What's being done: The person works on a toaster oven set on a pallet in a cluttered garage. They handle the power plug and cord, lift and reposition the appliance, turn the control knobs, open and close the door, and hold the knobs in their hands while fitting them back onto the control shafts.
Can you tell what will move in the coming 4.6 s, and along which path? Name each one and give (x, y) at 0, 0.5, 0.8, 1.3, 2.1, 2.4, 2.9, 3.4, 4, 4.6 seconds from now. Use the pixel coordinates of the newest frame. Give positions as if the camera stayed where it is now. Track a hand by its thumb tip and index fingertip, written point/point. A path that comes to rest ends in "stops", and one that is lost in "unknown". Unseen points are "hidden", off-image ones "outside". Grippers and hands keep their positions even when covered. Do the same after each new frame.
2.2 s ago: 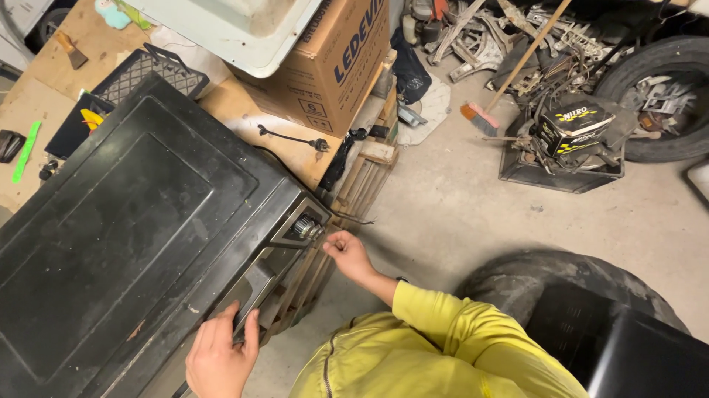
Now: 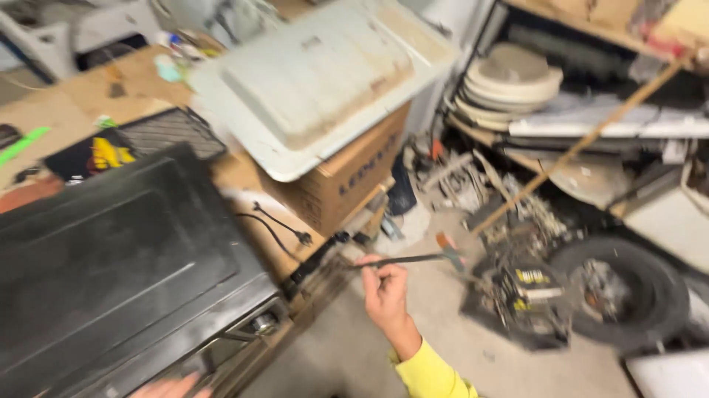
black power cord: (382, 262) (249, 336) (296, 326) (291, 332) (272, 345) (292, 333) hidden hidden (270, 359) (266, 361)
left hand: (217, 377)/(204, 364) (244, 345)/(241, 329) (280, 363)/(276, 337) (275, 347)/(281, 334) (248, 360)/(252, 349) (272, 349)/(267, 343) unknown
right hand: (365, 273)/(377, 272) (277, 350)/(285, 343) (305, 349)/(313, 318) (306, 328)/(306, 321) (286, 350)/(285, 323) (305, 338)/(303, 327) unknown

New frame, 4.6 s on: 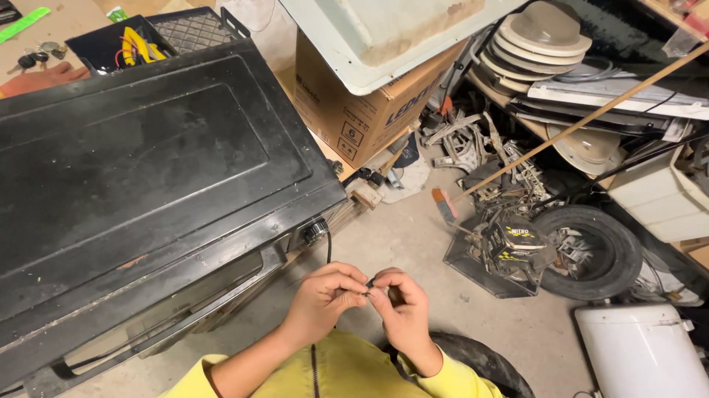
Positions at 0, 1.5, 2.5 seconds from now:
black power cord: (329, 250) (319, 258) (315, 252)
left hand: (363, 296)/(364, 290) (346, 316)/(346, 309) (343, 305)/(340, 294)
right hand: (370, 294)/(377, 286) (356, 318)/(351, 315) (362, 316)/(359, 304)

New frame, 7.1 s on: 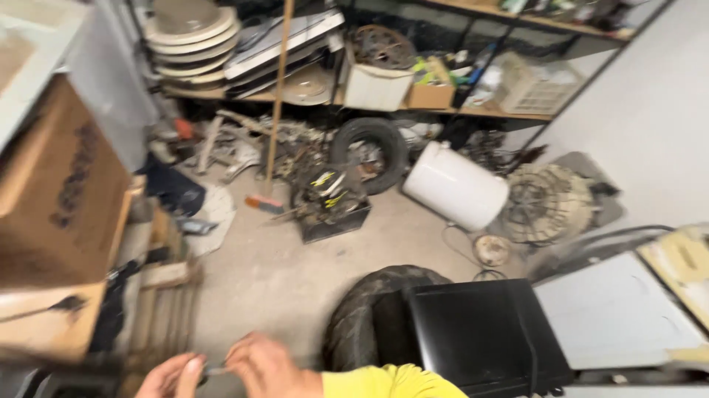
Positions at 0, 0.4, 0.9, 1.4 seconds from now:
black power cord: (211, 370) (162, 348) (170, 341) (164, 348)
left hand: (202, 361)/(196, 356) (224, 340)/(222, 333) (235, 337)/(238, 326) (231, 337)/(239, 329)
right hand: (234, 362)/(238, 358) (245, 343)/(244, 337) (250, 339)/(244, 326) (251, 321)/(250, 323)

